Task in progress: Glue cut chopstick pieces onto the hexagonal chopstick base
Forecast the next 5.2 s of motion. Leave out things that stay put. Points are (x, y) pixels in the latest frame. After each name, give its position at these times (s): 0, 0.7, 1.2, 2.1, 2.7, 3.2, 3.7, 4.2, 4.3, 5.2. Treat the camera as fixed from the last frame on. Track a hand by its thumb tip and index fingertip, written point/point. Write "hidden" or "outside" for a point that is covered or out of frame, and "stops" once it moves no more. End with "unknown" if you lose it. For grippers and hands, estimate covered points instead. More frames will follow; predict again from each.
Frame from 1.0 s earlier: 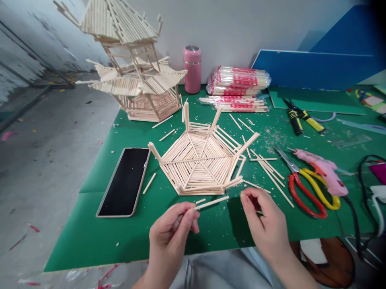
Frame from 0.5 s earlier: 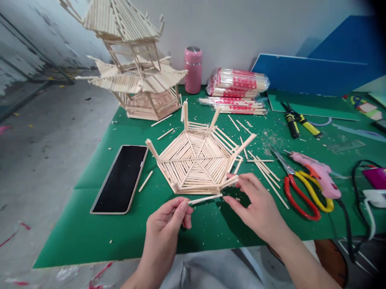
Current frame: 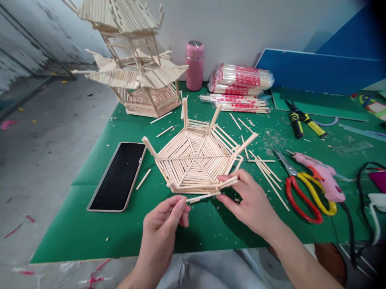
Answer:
cut chopstick piece: (203, 197) (202, 195) (201, 195) (199, 193) (199, 193) (198, 193) stops
left hand: (173, 201)/(175, 201) (175, 195)/(177, 201) (174, 195)/(176, 204) (176, 200)/(173, 198) (180, 195)/(184, 202) (181, 195)/(183, 203) (179, 196)/(182, 204) (177, 194)/(181, 203) (177, 194)/(181, 203) (193, 195)/(195, 201)

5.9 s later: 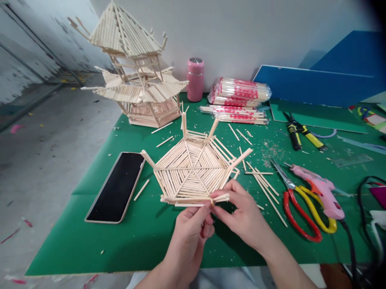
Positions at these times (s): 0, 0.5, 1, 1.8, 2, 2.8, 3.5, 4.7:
left hand: (198, 203)/(198, 214) (201, 242)/(203, 252) (195, 210)/(204, 206) (198, 210)/(204, 207) (193, 219)/(205, 208) (181, 205)/(185, 213) (183, 205)/(185, 210) (181, 204)/(184, 207)

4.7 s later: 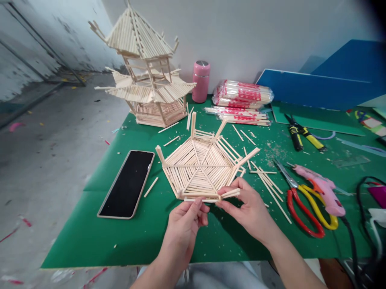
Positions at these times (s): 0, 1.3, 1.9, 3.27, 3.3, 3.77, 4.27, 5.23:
cut chopstick piece: (201, 200) (202, 201) (209, 212) (201, 209) stops
left hand: (192, 200)/(194, 203) (191, 201)/(194, 204) (199, 214)/(201, 218) (188, 208)/(194, 217) (188, 208)/(194, 216) (189, 209)/(194, 214) stops
right hand: (209, 203)/(206, 197) (209, 203)/(206, 197) (216, 211)/(212, 204) (208, 210)/(205, 206) (208, 210)/(205, 205) (208, 209)/(205, 204) (262, 201)/(261, 187) unknown

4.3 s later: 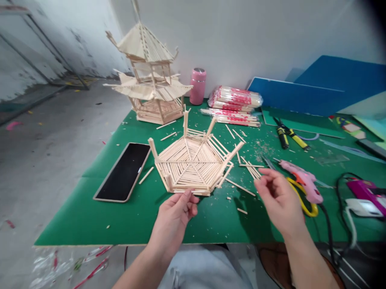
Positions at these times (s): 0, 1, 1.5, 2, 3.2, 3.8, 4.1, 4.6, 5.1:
cut chopstick piece: (191, 192) (191, 191) (188, 191) (179, 191) stops
pink hot glue gun: (303, 177) hidden hidden (217, 197) (201, 194) (201, 194) (195, 194) (197, 193) (200, 194)
left hand: (180, 192)/(183, 196) (180, 193)/(183, 196) (177, 191)/(183, 201) (177, 193)/(181, 206) stops

